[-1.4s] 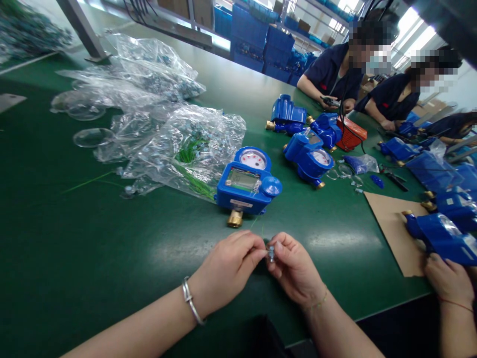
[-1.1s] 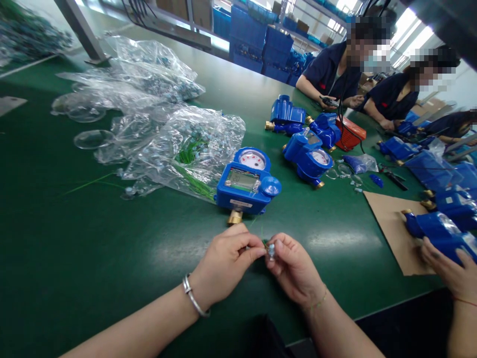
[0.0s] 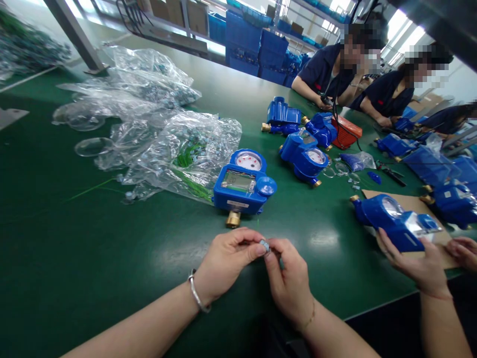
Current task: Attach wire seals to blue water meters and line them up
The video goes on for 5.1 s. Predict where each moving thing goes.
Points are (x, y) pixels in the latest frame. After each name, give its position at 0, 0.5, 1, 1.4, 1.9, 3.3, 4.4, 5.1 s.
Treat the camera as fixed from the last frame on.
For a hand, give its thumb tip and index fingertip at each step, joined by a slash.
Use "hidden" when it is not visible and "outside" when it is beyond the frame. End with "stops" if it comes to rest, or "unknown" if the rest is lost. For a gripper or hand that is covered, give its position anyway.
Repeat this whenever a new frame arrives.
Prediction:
small blue seal with green wire: (265, 246) (263, 248) (262, 247) (265, 254) (263, 251) (260, 238) (259, 233) (256, 228)
left hand: (265, 247)/(267, 247) (261, 248)/(265, 258) (260, 247)/(265, 244) (265, 247)/(258, 271) (264, 242)/(259, 263) (262, 230)/(259, 248) (260, 224)/(259, 241) (257, 221)/(255, 238)
right hand: (270, 258)/(263, 251) (267, 252)/(263, 264) (268, 244)/(265, 264) (267, 255)/(265, 253) (266, 257)/(261, 260) (265, 240)/(260, 248) (261, 238)/(261, 243) (260, 233)/(260, 241)

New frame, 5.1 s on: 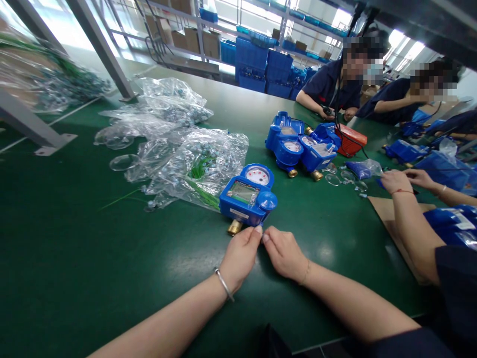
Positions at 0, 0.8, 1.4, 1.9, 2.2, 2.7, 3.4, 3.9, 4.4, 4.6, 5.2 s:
blue water meter with grey display: (248, 196) (249, 203) (270, 200) stops
small blue seal with green wire: hidden hidden hidden (237, 311) (256, 356) (311, 255) (291, 240) (285, 240) (288, 240) (287, 240) (271, 243)
left hand: (263, 227)/(260, 244) (225, 217)/(226, 203) (136, 214)/(146, 209) (218, 318)/(240, 306) (248, 348)/(269, 340) (246, 227)/(252, 221) (246, 234)/(255, 229) (248, 234)/(256, 229) (247, 235)/(257, 231) (248, 235)/(257, 231) (255, 237)/(256, 244)
right hand: (265, 239)/(265, 247) (258, 226)/(272, 196) (291, 210)/(299, 184) (243, 273)/(220, 291) (290, 254)/(281, 262) (288, 244)/(286, 249) (274, 231)/(275, 240) (268, 231)/(270, 238) (270, 232)/(272, 240) (270, 233)/(272, 240) (264, 243)/(264, 234)

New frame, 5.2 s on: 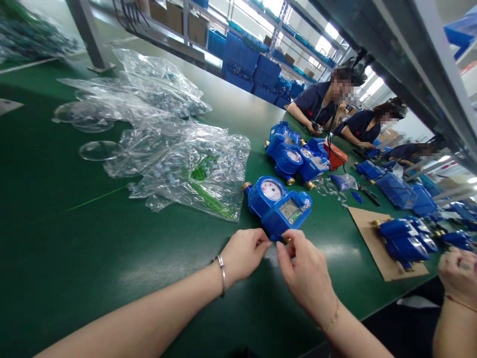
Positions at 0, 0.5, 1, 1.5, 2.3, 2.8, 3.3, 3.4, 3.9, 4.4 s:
small blue seal with green wire: (287, 249) (292, 265) (294, 262) (287, 263) (286, 262) (284, 264) (282, 262) (282, 264) (279, 261) (277, 258)
left hand: (267, 242)/(268, 250) (250, 296)/(255, 318) (281, 265)/(277, 267) (278, 265)/(272, 274) (279, 266)/(271, 276) (279, 267)/(271, 277) (285, 267)/(285, 258) (284, 266)/(286, 263) (284, 259)/(287, 268) (280, 253)/(283, 262)
right hand: (283, 248)/(282, 239) (290, 269)/(289, 261) (305, 257)/(294, 252) (296, 266)/(288, 255) (292, 266)/(286, 255) (285, 273)/(284, 259) (278, 278)/(294, 250) (275, 283)/(293, 250) (280, 276)/(272, 269) (278, 268)/(271, 266)

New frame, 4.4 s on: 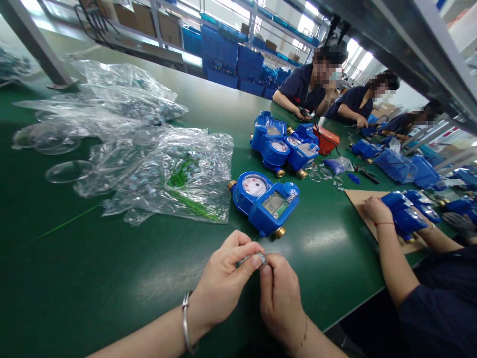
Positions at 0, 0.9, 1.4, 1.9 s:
small blue seal with green wire: (262, 259) (264, 253) (259, 259) (266, 275)
left hand: (263, 254)/(269, 262) (259, 252)/(257, 255) (258, 252)/(255, 272) (267, 260)/(262, 278)
right hand: (263, 269)/(257, 267) (267, 259)/(261, 269) (259, 263)/(255, 279) (276, 222)/(294, 198)

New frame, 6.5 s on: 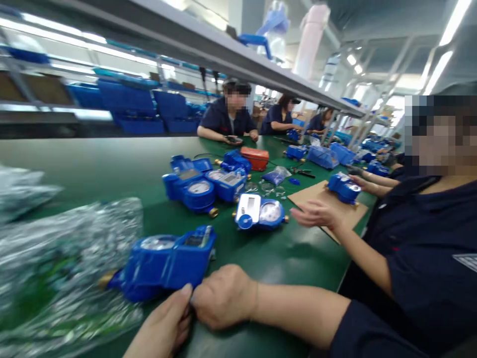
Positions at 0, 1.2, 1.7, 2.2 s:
blue water meter with grey display: (165, 265) (166, 292) outside hidden
small blue seal with green wire: (192, 296) (174, 349) hidden hidden
left hand: (201, 289)/(198, 297) (151, 296)/(185, 294) outside unknown
right hand: (190, 320)/(196, 309) (212, 262)/(209, 241) outside/(132, 348) unknown

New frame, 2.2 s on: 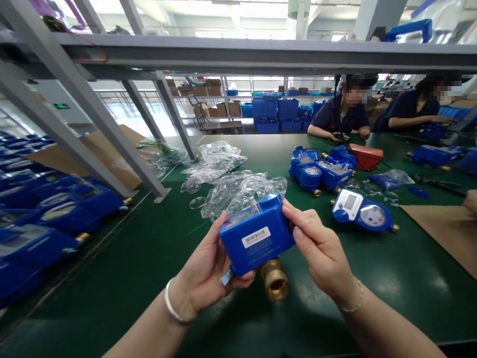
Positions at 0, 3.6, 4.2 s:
blue water meter with white faceplate: (362, 212) hidden (314, 203)
left hand: (232, 219)/(257, 233) (263, 213)/(259, 206) (267, 214)/(260, 210)

